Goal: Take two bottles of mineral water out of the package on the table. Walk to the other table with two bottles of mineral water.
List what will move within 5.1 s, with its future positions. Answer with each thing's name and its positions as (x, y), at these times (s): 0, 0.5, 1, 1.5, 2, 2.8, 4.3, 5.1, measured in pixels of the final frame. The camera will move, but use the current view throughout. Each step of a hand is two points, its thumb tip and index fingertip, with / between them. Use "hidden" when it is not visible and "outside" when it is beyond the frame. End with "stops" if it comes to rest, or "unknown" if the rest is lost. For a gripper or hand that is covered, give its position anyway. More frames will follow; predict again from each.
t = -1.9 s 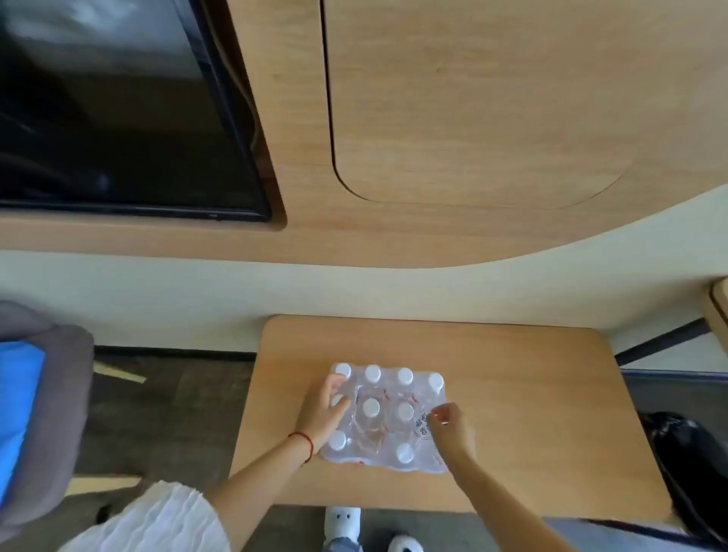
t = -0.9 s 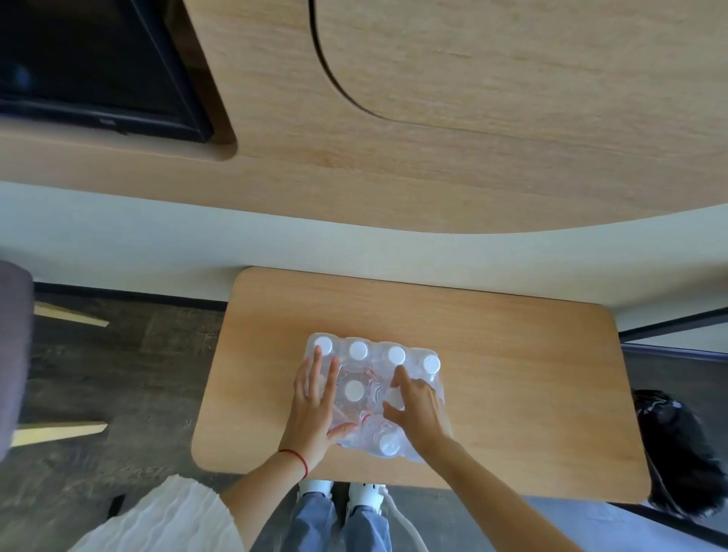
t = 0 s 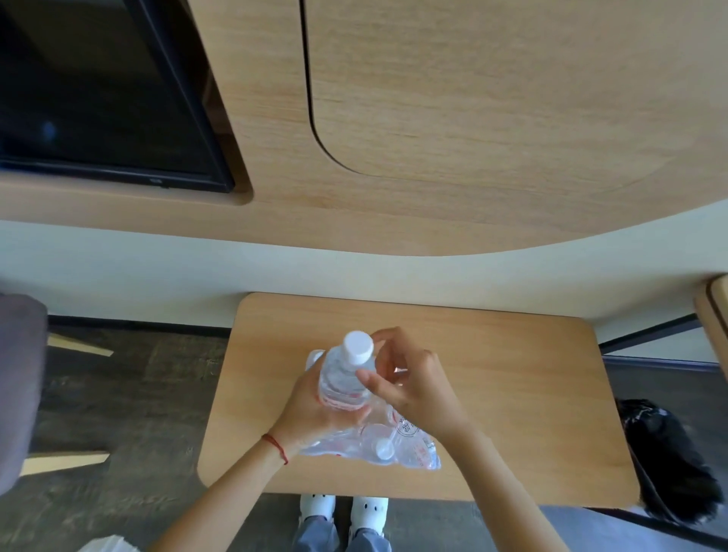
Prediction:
clear water bottle with white cap and red label: (345, 381) (315, 380) (312, 362) (379, 350) outside outside outside outside
clear water bottle with white cap and red label: (351, 409) (350, 411) (371, 398) (489, 408) outside hidden outside outside
left hand: (372, 410)/(360, 362) (342, 399)/(331, 358) (338, 387)/(330, 348) (402, 378)/(409, 335) outside outside outside outside
right hand: (356, 371)/(371, 350) (347, 416)/(345, 388) (370, 390)/(381, 368) (566, 307)/(518, 316) outside unknown

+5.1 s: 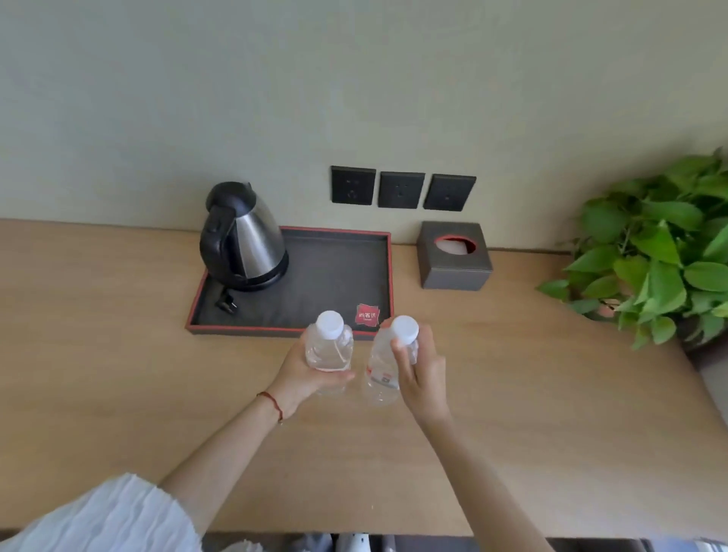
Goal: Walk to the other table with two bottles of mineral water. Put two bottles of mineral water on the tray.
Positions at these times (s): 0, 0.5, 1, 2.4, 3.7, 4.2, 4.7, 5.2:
clear water bottle with white cap and red label: (329, 355) (326, 357) (324, 349) (325, 348) (331, 228) (333, 212) stops
clear water bottle with white cap and red label: (390, 362) (377, 351) (373, 351) (358, 216) stops
left hand: (354, 379)/(340, 337) (348, 386)/(333, 343) (351, 363)/(346, 328) (347, 353)/(337, 334) (340, 217)/(339, 203) (331, 199)/(338, 180) (325, 196)/(339, 179) (328, 199)/(338, 165)
right hand: (396, 338)/(395, 333) (380, 337)/(380, 323) (367, 329)/(392, 321) (361, 190)/(360, 182) (366, 192)/(362, 183) (366, 186)/(362, 187) (367, 186)/(361, 182) (365, 188)/(359, 180)

